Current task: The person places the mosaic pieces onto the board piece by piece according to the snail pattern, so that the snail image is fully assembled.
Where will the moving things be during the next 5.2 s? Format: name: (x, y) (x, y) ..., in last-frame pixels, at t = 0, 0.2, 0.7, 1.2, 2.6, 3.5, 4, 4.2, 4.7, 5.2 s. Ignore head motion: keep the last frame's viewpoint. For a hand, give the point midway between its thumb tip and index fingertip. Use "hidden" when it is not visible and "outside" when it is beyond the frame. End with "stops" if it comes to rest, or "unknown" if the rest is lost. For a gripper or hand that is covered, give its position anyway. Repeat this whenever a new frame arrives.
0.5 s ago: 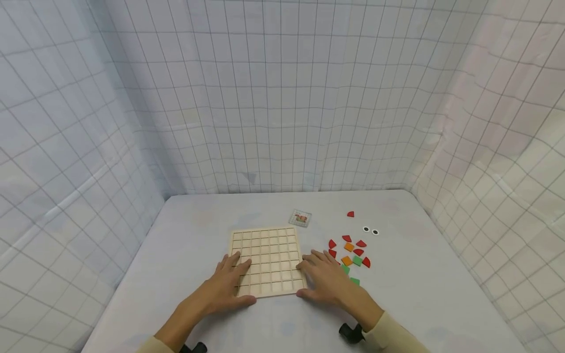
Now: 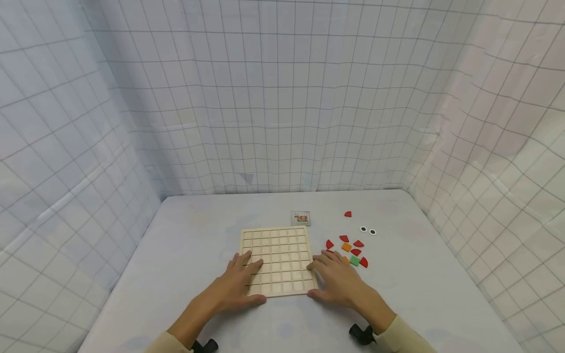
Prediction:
wooden grid board: (277, 261) (280, 261) (288, 262) stops
white eye tile: (363, 228) (363, 228) (363, 228) (363, 228) (363, 229) (343, 228) (298, 234) (283, 237) (272, 241) (269, 242)
right hand: (299, 281) (302, 282) (312, 283) (318, 272) (354, 230) (333, 230) (288, 236) (272, 240) (264, 243) (261, 243)

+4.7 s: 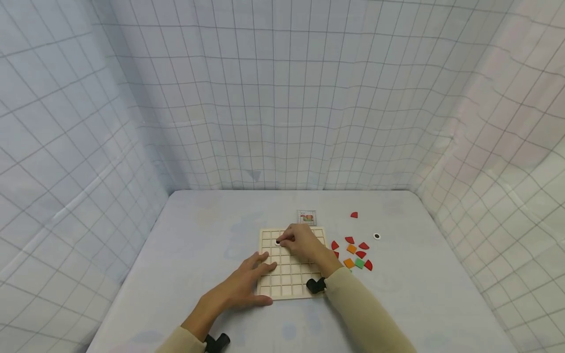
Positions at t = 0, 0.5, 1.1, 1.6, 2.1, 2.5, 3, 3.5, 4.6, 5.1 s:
white eye tile: (377, 235) (377, 235) (377, 235) (377, 235) (377, 235) (377, 235) (377, 235) (377, 236) (352, 231) (326, 233)
right hand: (269, 242) (267, 241) (269, 242) (290, 238) (322, 234) (347, 232) (367, 235) (367, 238) (341, 232) (315, 234)

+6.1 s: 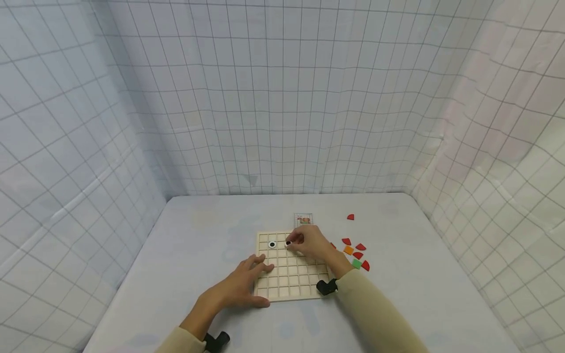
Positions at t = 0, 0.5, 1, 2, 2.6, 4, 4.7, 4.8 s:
right hand: (278, 245) (276, 244) (273, 245) (283, 242) (316, 240) (325, 246) (323, 241) (321, 240)

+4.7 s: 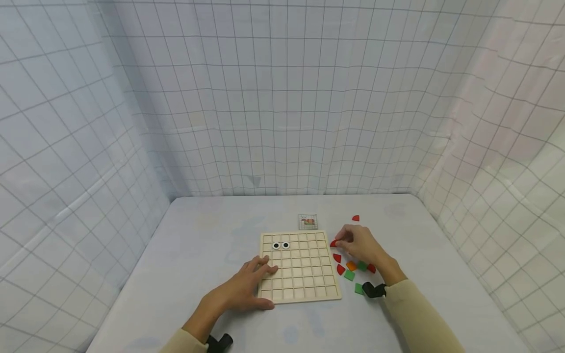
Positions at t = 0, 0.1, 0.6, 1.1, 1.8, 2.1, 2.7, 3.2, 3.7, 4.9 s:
red quarter-circle tile: (334, 243) (332, 242) (314, 243) (282, 252) (277, 255) stops
red quarter-circle tile: (337, 258) (337, 258) (337, 258) (337, 258) (337, 258) (337, 258) (337, 258) (337, 258) (337, 256) (314, 241)
right hand: (327, 243) (325, 242) (305, 242) (274, 249) (267, 251) (268, 252) (290, 251) (325, 252) (325, 257) (304, 242)

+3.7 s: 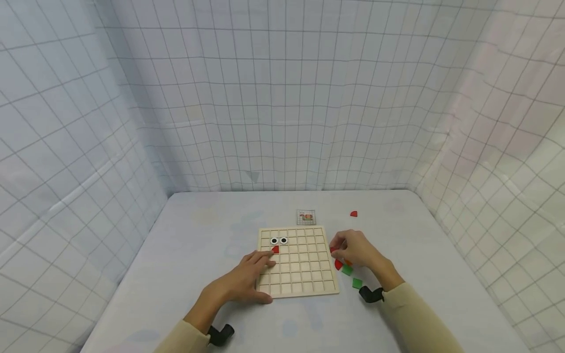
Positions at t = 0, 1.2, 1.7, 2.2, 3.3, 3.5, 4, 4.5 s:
red quarter-circle tile: (335, 251) (312, 237) (291, 246) (283, 249) stops
right hand: (323, 252) (302, 238) (283, 244) (275, 245) (275, 249) (276, 249) (281, 250) (303, 251)

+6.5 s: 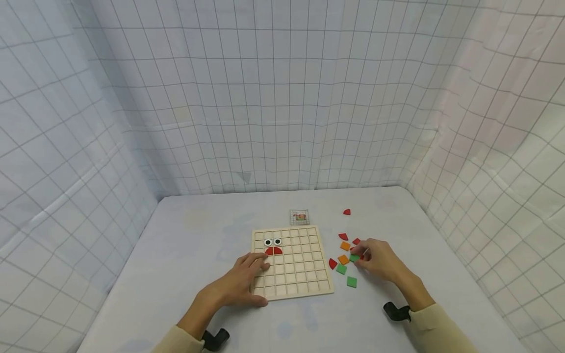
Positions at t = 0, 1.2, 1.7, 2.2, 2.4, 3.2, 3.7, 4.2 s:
green square tile: (354, 258) (320, 257) (289, 261) (279, 260) stops
right hand: (344, 261) (313, 258) (281, 261) (272, 262) (272, 261) (270, 260) (274, 263) (298, 252)

